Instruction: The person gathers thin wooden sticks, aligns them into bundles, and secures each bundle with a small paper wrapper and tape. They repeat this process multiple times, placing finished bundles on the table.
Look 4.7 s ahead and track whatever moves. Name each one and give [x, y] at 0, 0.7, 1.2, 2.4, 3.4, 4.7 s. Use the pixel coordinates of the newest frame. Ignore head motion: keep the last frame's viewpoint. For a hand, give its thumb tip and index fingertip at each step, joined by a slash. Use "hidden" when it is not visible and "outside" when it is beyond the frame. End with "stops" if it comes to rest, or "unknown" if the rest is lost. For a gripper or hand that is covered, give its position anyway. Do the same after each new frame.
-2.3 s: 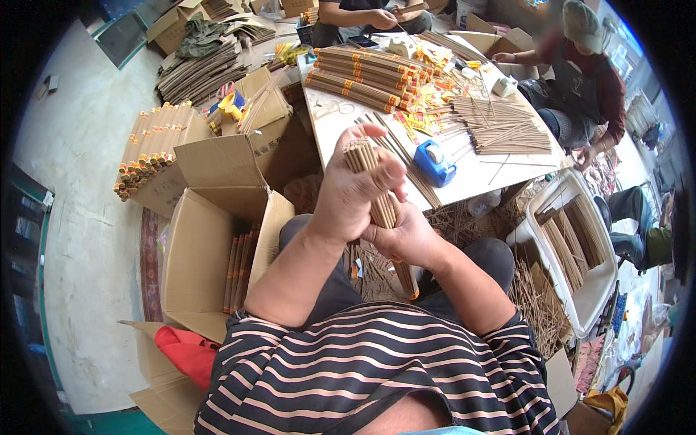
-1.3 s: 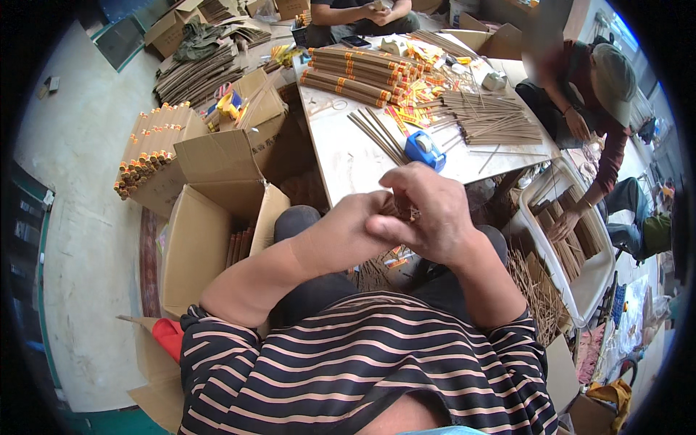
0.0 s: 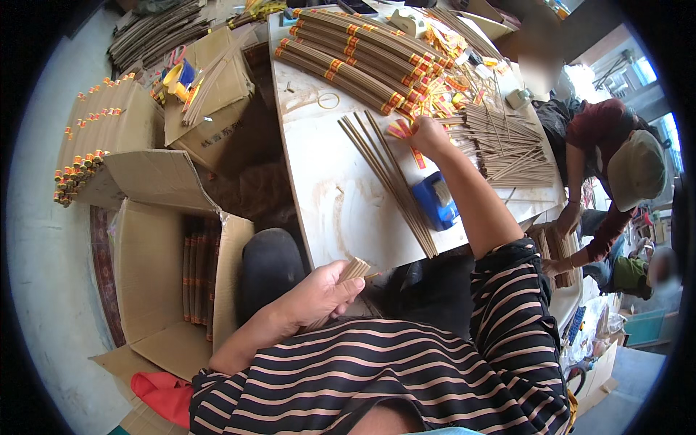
bundle of wooden sticks with red-yellow bands: [335, 294] [333, 309] [349, 328] [395, 313] [410, 336] [390, 345]
red and yellow paper wrapper: [408, 135] [399, 275] [396, 283] [420, 292] [436, 330] [437, 340]
left hand: [364, 279]/[365, 282] [382, 285]/[381, 276] [407, 296]/[402, 288] [420, 309]/[415, 278] [443, 340]/[421, 269] [425, 316]/[434, 292]
right hand: [411, 137]/[411, 131] [405, 276]/[406, 281] [405, 290]/[404, 293] [422, 303]/[418, 297] [434, 351]/[423, 328] [439, 346]/[432, 342]

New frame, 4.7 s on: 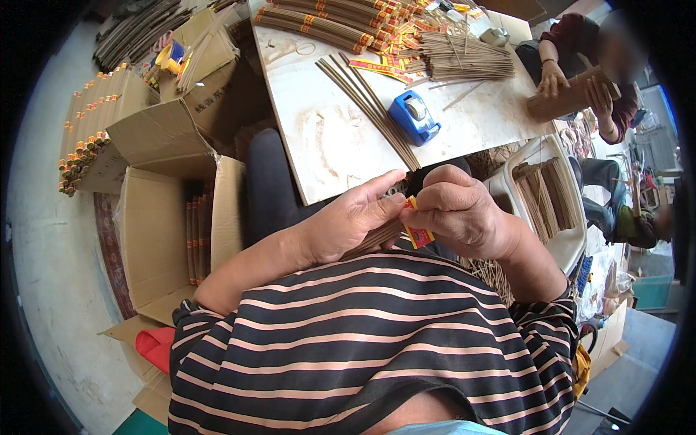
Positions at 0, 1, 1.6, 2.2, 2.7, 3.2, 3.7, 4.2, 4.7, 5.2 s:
bundle of wooden sticks with red-yellow bands: [372, 238] [364, 212] [344, 235] [364, 203] [351, 214] [351, 210] [344, 219] [346, 219] [342, 221] [325, 224]
red and yellow paper wrapper: [418, 225] [389, 189] [385, 185] [391, 188] [383, 178] [378, 181] [379, 180] [382, 180] [380, 179] [372, 168]
piece of clear tape: hidden hidden hidden hidden hidden hidden [426, 133] [427, 137] [430, 137] [440, 134]
left hand: [399, 195]/[412, 185] [387, 191]/[381, 168] [379, 175]/[389, 183] [396, 205]/[389, 200] [390, 184]/[387, 197] [380, 180]/[379, 195] [383, 178]/[379, 194] [381, 177]/[383, 192] [381, 175]/[379, 192] [374, 165]/[376, 182]
right hand: [420, 229]/[409, 217] [389, 205]/[392, 201] [391, 201]/[400, 191] [393, 209]/[396, 178] [429, 128]/[426, 130] [425, 121]/[424, 123] [433, 133]/[432, 137] [431, 133]/[433, 138] [430, 134]/[428, 137] [443, 133]/[439, 138]

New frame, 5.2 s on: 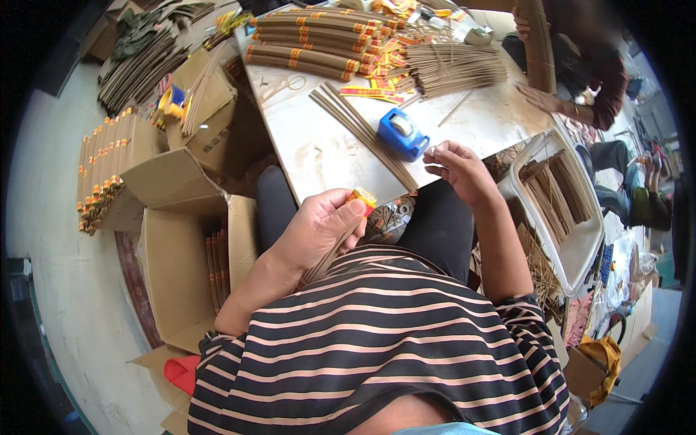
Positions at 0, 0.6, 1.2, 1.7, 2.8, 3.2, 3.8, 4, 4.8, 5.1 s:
bundle of wooden sticks with red-yellow bands: [324, 259] [319, 264] [319, 264] [321, 263] [318, 264] [317, 262] [318, 255] [316, 254] [302, 244] [286, 135]
red and yellow paper wrapper: [362, 201] [358, 198] [359, 198] [361, 199] [357, 193] [353, 190] [351, 188] [347, 187] [310, 164] [237, 71]
piece of clear tape: [433, 152] [369, 204] [365, 202] [367, 205] [362, 200] hidden hidden hidden hidden hidden
left hand: [361, 200]/[369, 213] [369, 212]/[371, 199] [370, 215]/[374, 201] [369, 218]/[374, 206] [348, 191]/[370, 202] [341, 186]/[368, 183] [332, 171]/[367, 153] [329, 170]/[367, 152] [269, 147]/[343, 109] [246, 92]/[271, 60]
right hand: [435, 151]/[432, 156] [371, 213]/[374, 212] [365, 208]/[379, 210] [370, 211]/[387, 203] [364, 209]/[377, 194] [359, 209]/[374, 190] [359, 200]/[365, 188] [359, 197]/[357, 187] [365, 169]/[358, 168] [384, 166]/[380, 168]

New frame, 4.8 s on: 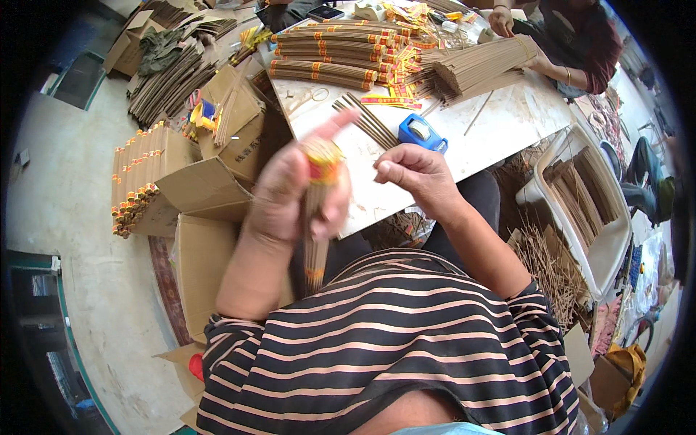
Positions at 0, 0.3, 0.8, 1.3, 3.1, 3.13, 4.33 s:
bundle of wooden sticks with red-yellow bands: [316, 234] [299, 138] [298, 129] [315, 166] [274, 170] [274, 170] [292, 267]
red and yellow paper wrapper: [323, 163] [254, 86] [219, 78] [223, 80] [171, 118] [170, 119] hidden
left hand: [284, 148]/[354, 114] [262, 104]/[283, 76] [234, 74]/[250, 78] [274, 105]/[297, 123] [226, 119]/[237, 137] [226, 119]/[237, 138] [298, 266]/[296, 262]
right hand: [382, 171]/[376, 170] [401, 168]/[398, 170] [355, 198]/[366, 171] [338, 213]/[360, 223] [334, 236]/[350, 226] [333, 236]/[349, 227] [370, 201]/[376, 196]

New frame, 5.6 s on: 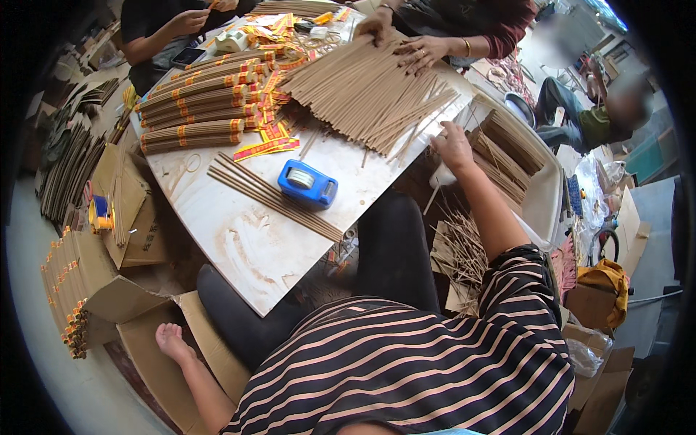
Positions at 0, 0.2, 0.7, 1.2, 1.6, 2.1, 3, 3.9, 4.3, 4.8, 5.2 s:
single thin wooden stick: hidden hidden hidden hidden [424, 194] [450, 121] hidden hidden hidden hidden hidden
left hand: [166, 326]/[163, 323] [162, 310]/[156, 305] [200, 263]/[189, 252] [194, 269]/[177, 260] [192, 259]/[175, 252] [196, 263]/[183, 255] [214, 198]/[202, 183] [221, 201]/[214, 187] [224, 201]/[218, 188] stops
right hand: [438, 134]/[445, 119] [463, 138]/[463, 139] [460, 188]/[460, 186] [405, 218]/[412, 208] [404, 203]/[407, 193] [460, 108]/[455, 110] [411, 116]/[400, 105] [417, 115]/[407, 112] [423, 120]/[416, 118] [423, 125]/[420, 121] [426, 115]/[424, 105]

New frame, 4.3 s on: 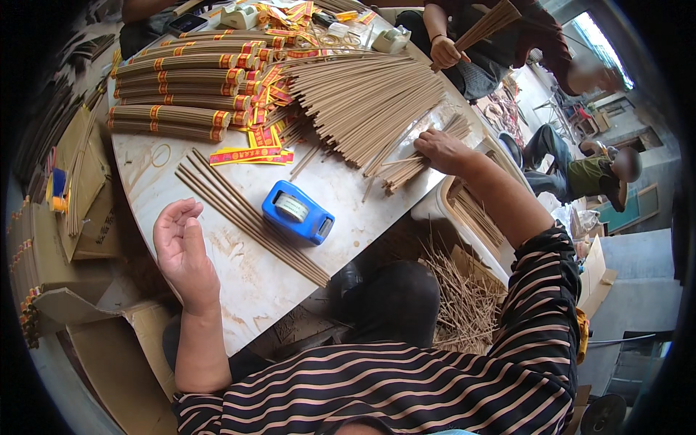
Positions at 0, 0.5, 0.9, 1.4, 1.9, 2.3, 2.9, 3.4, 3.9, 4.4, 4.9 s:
bunch of loose wooden sticks: [427, 154] [429, 157] [446, 151] outside [129, 401] [134, 412] outside outside outside [164, 422] [162, 424]
left hand: [191, 220]/[185, 203] [192, 221]/[189, 204] [193, 224]/[190, 207] [176, 232]/[182, 217] [212, 330]/[141, 245] [184, 297]/[167, 249] [180, 291]/[176, 261] [212, 303]/[200, 257] [206, 279]/[199, 260] [200, 218]/[194, 215] [209, 225]/[196, 212]
right hand: [427, 154]/[421, 150] [426, 159]/[425, 154] [436, 151]/[438, 141] [384, 200]/[366, 151] [195, 289]/[186, 276] [182, 308]/[170, 277] [153, 322]/[94, 319] [146, 323]/[152, 319] unknown

